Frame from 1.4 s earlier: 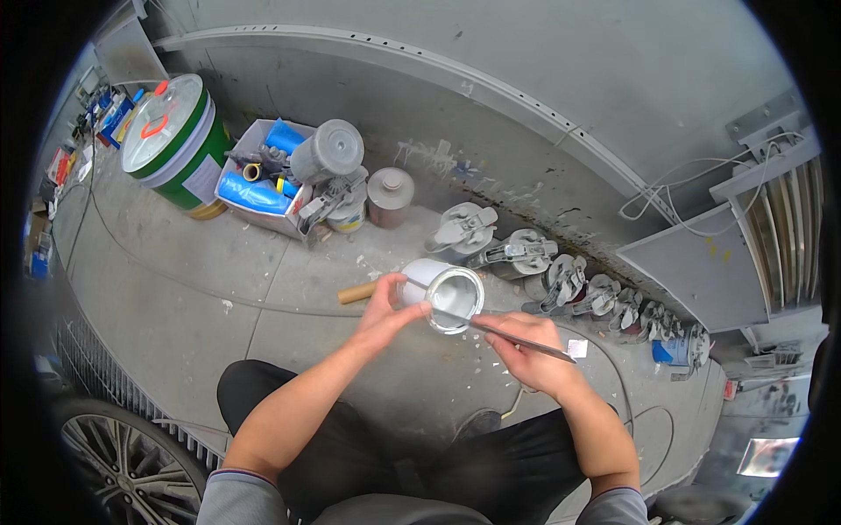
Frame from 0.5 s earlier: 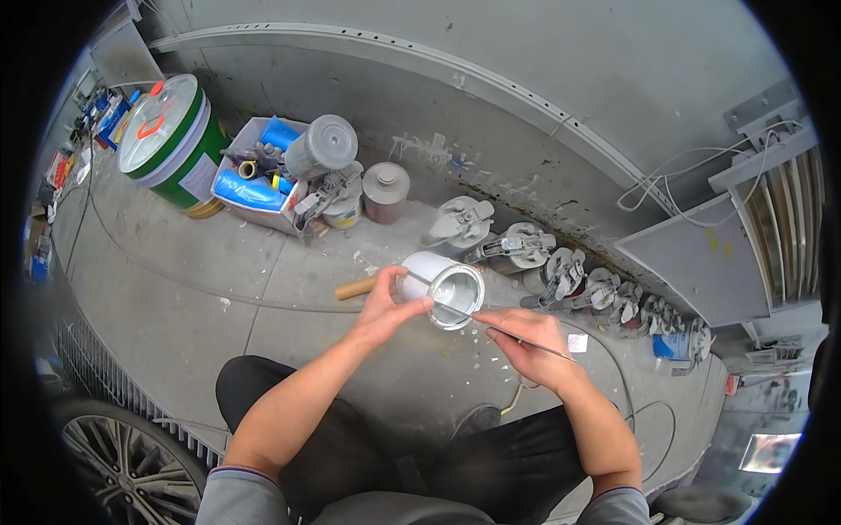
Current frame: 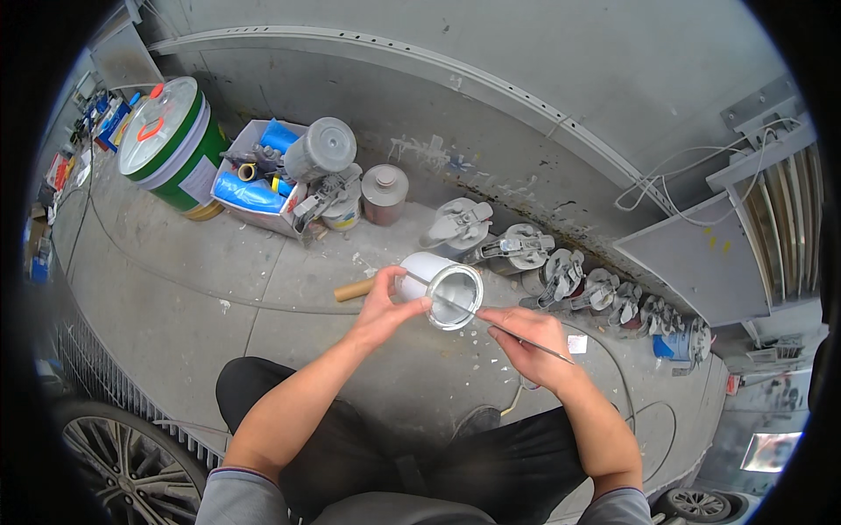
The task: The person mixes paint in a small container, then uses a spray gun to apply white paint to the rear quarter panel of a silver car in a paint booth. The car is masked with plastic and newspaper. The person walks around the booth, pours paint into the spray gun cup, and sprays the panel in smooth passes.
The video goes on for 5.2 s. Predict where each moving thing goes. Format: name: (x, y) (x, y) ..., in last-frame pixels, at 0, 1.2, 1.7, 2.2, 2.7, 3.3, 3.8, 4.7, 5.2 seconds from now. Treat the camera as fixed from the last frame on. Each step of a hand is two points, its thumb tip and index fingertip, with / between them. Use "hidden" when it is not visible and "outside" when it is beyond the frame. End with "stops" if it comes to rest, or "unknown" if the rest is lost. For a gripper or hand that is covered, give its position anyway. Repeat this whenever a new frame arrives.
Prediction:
small white open paint can: (442, 289) (445, 294) (444, 292) (445, 295) (444, 292) (443, 290) (420, 292) hidden hidden
slotted metal stirring stick: (507, 332) (515, 328) (511, 337) (519, 332) (515, 336) (515, 328) (496, 317) hidden hidden
left hand: (428, 301)/(406, 271) (430, 305)/(407, 272) (430, 303)/(407, 271) (434, 307)/(410, 272) (430, 304)/(406, 270) (431, 303)/(404, 270) (406, 308)/(377, 274) unknown
right hand: (496, 334)/(481, 314) (502, 331)/(489, 310) (494, 339)/(480, 318) (502, 328)/(491, 307) (489, 337)/(477, 318) (501, 326)/(489, 307) (489, 324)/(469, 300) unknown

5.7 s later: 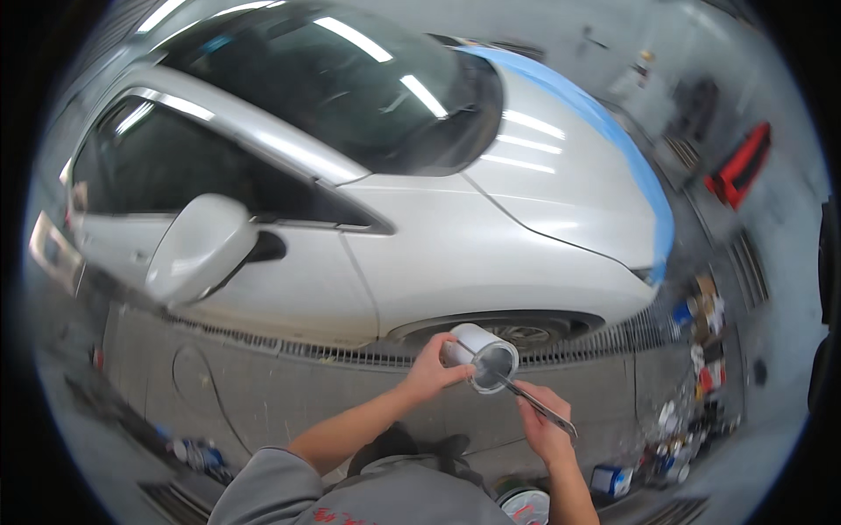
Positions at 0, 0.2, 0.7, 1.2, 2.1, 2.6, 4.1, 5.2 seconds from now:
small white open paint can: (482, 358) (433, 351) (364, 354) (369, 350) (379, 305) (367, 285) (684, 358) (714, 207)
slotted metal stirring stick: (528, 398) (486, 389) (427, 382) (435, 342) (363, 202) (372, 187) (727, 375) (736, 203)
left hand: (469, 372)/(454, 340) (423, 364)/(403, 340) (355, 370)/(334, 341) (364, 353)/(341, 347) (359, 296)/(361, 310) (345, 279)/(346, 290) (680, 354)/(671, 340) (714, 204)/(703, 201)
right hand: (520, 399)/(518, 384) (466, 391)/(459, 376) (409, 373)/(393, 360) (432, 334)/(424, 338) (347, 181)/(360, 192) (364, 158)/(373, 173) (719, 362)/(721, 352) (731, 201)/(730, 196)

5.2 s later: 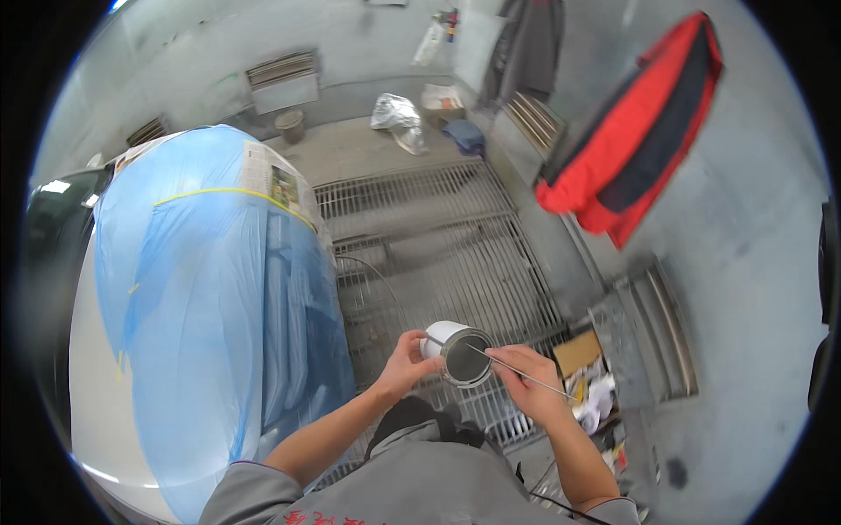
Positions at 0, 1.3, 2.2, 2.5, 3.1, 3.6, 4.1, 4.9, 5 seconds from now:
small white open paint can: (459, 353) (335, 80) (251, 94) (230, 109) (233, 151) (244, 178) (238, 174) (220, 164) (219, 161)
slotted metal stirring stick: (520, 373) (349, 54) (247, 72) (223, 92) (214, 138) (227, 171) (218, 172) (195, 167) (192, 163)
left hand: (442, 362)/(427, 337) (333, 80)/(322, 89) (254, 91)/(249, 105) (233, 105)/(232, 118) (236, 146)/(242, 154) (245, 173)/(254, 182) (240, 169)/(247, 177) (222, 155)/(228, 171) (220, 151)/(224, 169)
right hand: (496, 368)/(490, 351) (344, 58)/(340, 58) (248, 75)/(246, 77) (227, 94)/(226, 96) (219, 138)/(220, 139) (235, 168)/(236, 171) (223, 170)/(223, 173) (190, 164)/(194, 168) (185, 158)/(188, 162)

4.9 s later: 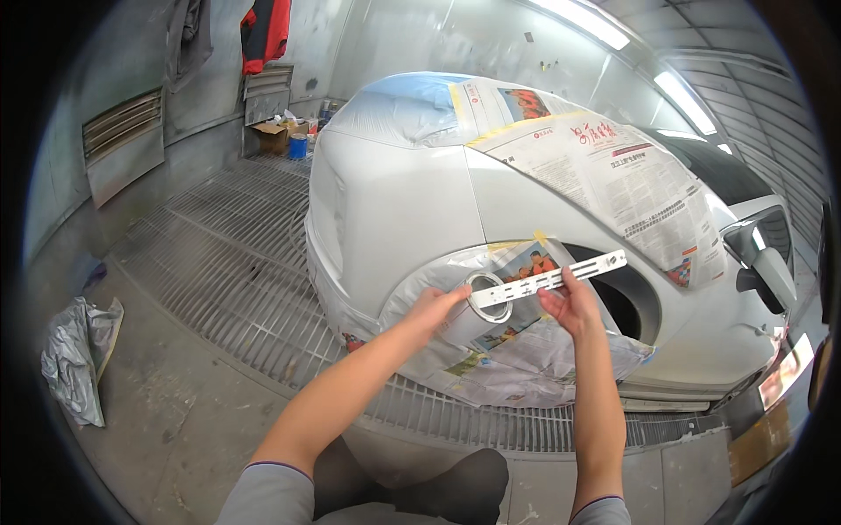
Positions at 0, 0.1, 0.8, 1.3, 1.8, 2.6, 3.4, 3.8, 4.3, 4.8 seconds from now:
small white open paint can: (477, 308) (481, 302) (482, 296) (477, 293) (481, 289) (468, 311) (465, 306) (471, 297) (465, 291) (347, 246)
slotted metal stirring stick: (548, 278) (558, 264) (560, 244) (560, 238) (567, 234) (555, 253) (540, 271) (550, 263) (552, 255) (497, 183)
left hand: (471, 291)/(447, 296) (475, 276)/(460, 286) (473, 259)/(466, 272) (470, 259)/(460, 280) (472, 251)/(462, 271) (459, 278)/(448, 293) (447, 274)/(423, 306) (449, 269)/(429, 312) (443, 261)/(415, 298) (293, 215)/(287, 266)
right hand: (564, 271)/(550, 276) (583, 250)/(569, 257) (591, 229)/(576, 234) (589, 222)/(575, 231) (594, 219)/(581, 227) (583, 238)/(568, 244) (568, 249)/(549, 270) (572, 241)/(555, 264) (578, 233)/(559, 255) (514, 172)/(499, 187)

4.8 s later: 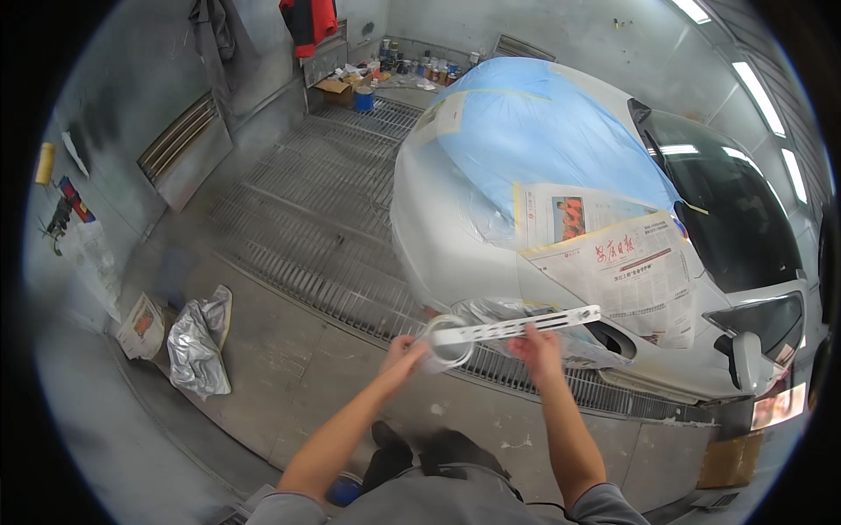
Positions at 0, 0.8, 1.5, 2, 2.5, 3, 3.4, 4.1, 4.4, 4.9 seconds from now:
small white open paint can: (445, 344) (289, 179) (354, 73) (407, 44) (465, 39) (524, 54) (562, 69) (604, 99) (608, 120) (597, 140)
slotted metal stirring stick: (516, 327) (322, 143) (367, 53) (420, 27) (475, 28) (531, 47) (573, 64) (616, 95) (620, 117) (602, 139)
left hand: (424, 343)/(413, 340) (268, 180)/(267, 185) (342, 69)/(340, 76) (399, 39)/(397, 44) (461, 34)/(460, 39) (520, 49)/(519, 54) (560, 65)/(559, 70) (601, 94)/(599, 98) (605, 114)/(602, 118) (595, 135)/(591, 139)
right hand: (526, 325)/(518, 326) (307, 154)/(292, 140) (356, 56)/(355, 55) (415, 28)/(414, 26) (471, 27)/(472, 27) (527, 45)/(527, 46) (569, 62)/(570, 63) (612, 93)/(612, 95) (617, 114)/(617, 117) (611, 153)/(609, 159)

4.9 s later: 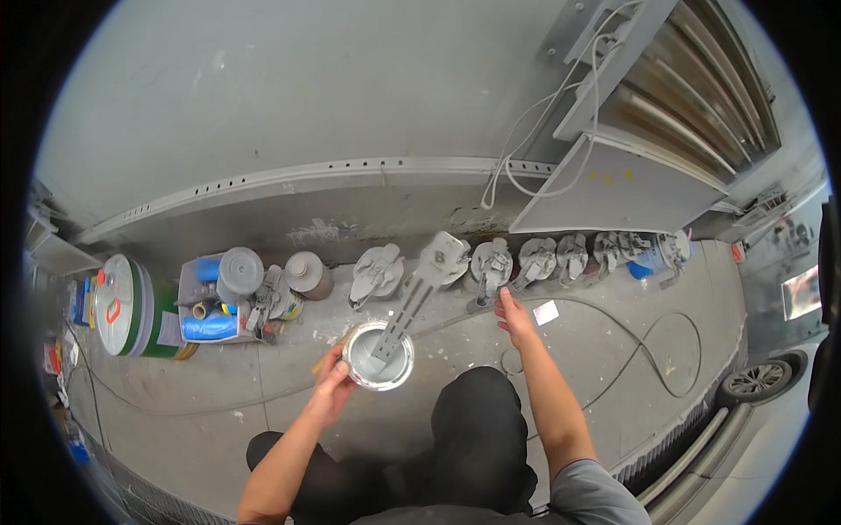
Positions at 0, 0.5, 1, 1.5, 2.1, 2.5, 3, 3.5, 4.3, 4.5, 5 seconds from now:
small white open paint can: (377, 356) (365, 352) (404, 348) (422, 346) (427, 349) (427, 352) (426, 353) (428, 353) (433, 353) (432, 350) (388, 342)
slotted metal stirring stick: (417, 297) (388, 285) (449, 293) (469, 299) (484, 298) (482, 306) (480, 306) (480, 307) (486, 309) (485, 302) (426, 279)
tinter can with gray pouring lid: (490, 266) (489, 266) (538, 388) (478, 378) (449, 391) (445, 391) (448, 387) (447, 386) (444, 389) (454, 384) (486, 300)
left hand: (343, 365)/(350, 346) (332, 367)/(338, 350) (371, 357)/(373, 343) (399, 356)/(390, 342) (410, 360)/(394, 343) (412, 362)/(397, 345) (414, 361)/(398, 346) (416, 362)/(399, 345) (419, 361)/(402, 343) (413, 360)/(401, 341) (361, 358)/(355, 346)
right hand: (501, 287)/(498, 296) (487, 284)/(481, 288) (506, 352)/(533, 364) (534, 347)/(564, 370) (501, 351)/(544, 371) (499, 351)/(540, 369) (500, 349)/(543, 366) (500, 348)/(545, 366) (482, 366)/(551, 360) (507, 358)/(554, 365) (525, 290)/(510, 296)

